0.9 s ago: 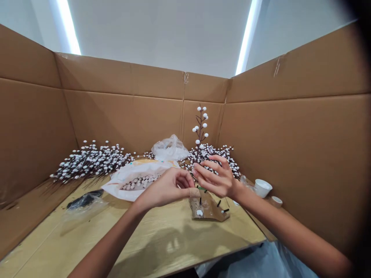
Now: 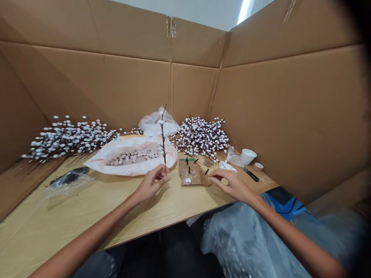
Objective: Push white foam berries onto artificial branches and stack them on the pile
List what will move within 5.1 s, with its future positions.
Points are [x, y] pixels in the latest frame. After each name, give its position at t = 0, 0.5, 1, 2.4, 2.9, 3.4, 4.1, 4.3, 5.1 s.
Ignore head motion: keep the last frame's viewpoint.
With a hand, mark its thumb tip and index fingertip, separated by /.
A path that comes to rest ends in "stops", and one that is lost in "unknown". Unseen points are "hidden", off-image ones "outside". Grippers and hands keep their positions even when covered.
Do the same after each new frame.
brown branch with white foam berries: [163, 139] [163, 140] [167, 142] hidden hidden [124, 192] stops
small clear plastic bag of white glue: [230, 163] [230, 163] [230, 163] [230, 163] [230, 165] [240, 151] [229, 150] [229, 153] [227, 154]
left hand: [172, 176]/[169, 176] [179, 171]/[175, 173] [178, 175]/[175, 177] unknown
right hand: [212, 178]/[209, 180] [210, 197]/[203, 188] [212, 197]/[207, 185] [229, 159]/[226, 156] [229, 159]/[232, 160] [243, 143]/[246, 146] [239, 145]/[237, 147] [238, 148]/[235, 149] [236, 149]/[232, 150]

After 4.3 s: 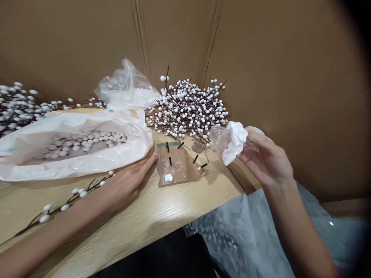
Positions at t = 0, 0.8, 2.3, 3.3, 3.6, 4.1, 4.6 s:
cardboard piece with black pegs and green edge: [178, 166] [172, 162] [160, 186] [153, 203] stops
small clear plastic bag of white glue: [230, 142] [226, 145] [214, 162] [302, 239] [294, 239] [295, 227] [306, 247]
small brown cardboard scrap: [198, 146] [198, 146] [198, 146] hidden hidden hidden [200, 138]
left hand: [133, 181]/[156, 156] [162, 205]/[172, 184] [131, 244]/[150, 219] [170, 196]/[173, 191] [187, 143]/[187, 144] [190, 138]/[194, 141] [188, 135]/[194, 132]
right hand: [246, 133]/[240, 134] [244, 134]/[236, 136] [238, 146]/[234, 146] [341, 219]/[309, 195] [319, 215]/[300, 204] [314, 208]/[297, 201] [327, 226]/[303, 209]

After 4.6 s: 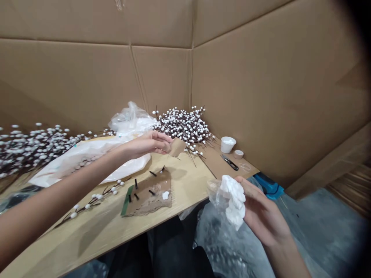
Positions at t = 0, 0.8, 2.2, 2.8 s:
small clear plastic bag of white glue: [228, 199] [212, 193] [253, 200] [233, 211]
small brown cardboard scrap: [176, 148] hidden [191, 189] [191, 189]
left hand: [169, 147]/[174, 145] [109, 248]/[118, 232] [143, 189]/[141, 188] [127, 213]/[119, 206]
right hand: [241, 187]/[236, 182] [219, 183]/[215, 179] [254, 193]/[250, 186] [236, 195]/[233, 196]

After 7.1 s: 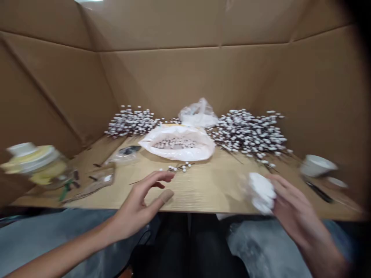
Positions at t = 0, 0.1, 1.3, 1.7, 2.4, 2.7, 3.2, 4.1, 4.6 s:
small clear plastic bag of white glue: [258, 192] [254, 180] [268, 167] [271, 167] [269, 168] [272, 166] [271, 166] stops
left hand: [170, 190]/[174, 175] [195, 186]/[197, 169] [273, 164]/[276, 161] [276, 160]/[278, 157] [272, 164]/[273, 158] [270, 156]/[273, 154] [271, 159]/[270, 156] [262, 164]/[266, 158] [268, 165]/[269, 160]
right hand: [270, 176]/[263, 175] [271, 173]/[265, 172] [279, 162]/[278, 166] [276, 164]/[271, 170] [273, 162]/[268, 166] [274, 159]/[270, 161] [273, 154]/[278, 168] [266, 152]/[262, 159] unknown

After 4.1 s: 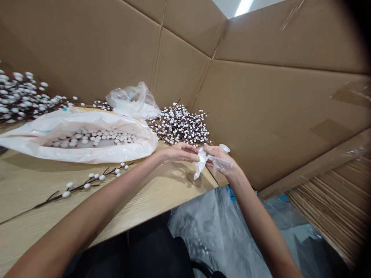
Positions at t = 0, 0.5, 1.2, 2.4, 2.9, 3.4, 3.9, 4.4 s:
left hand: [200, 160]/[201, 154] [203, 160]/[203, 155] [206, 168]/[205, 166] [207, 159]/[208, 158] [208, 156]/[210, 155] [208, 159]/[211, 157] [209, 160]/[206, 166] [210, 157]/[215, 160]

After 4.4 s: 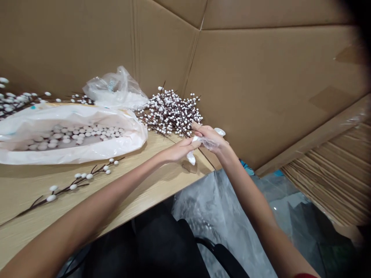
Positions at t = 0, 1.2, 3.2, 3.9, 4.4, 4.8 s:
small clear plastic bag of white glue: [198, 144] [205, 139] [202, 141] [200, 140] [199, 142] [199, 145]
left hand: [202, 143]/[208, 145] [203, 143]/[205, 143] [207, 146]/[194, 153] [204, 146]/[195, 154] [198, 150]/[197, 156] [197, 153]/[201, 152]
right hand: [189, 124]/[201, 136] [199, 123]/[209, 132] [196, 123]/[204, 132] unknown

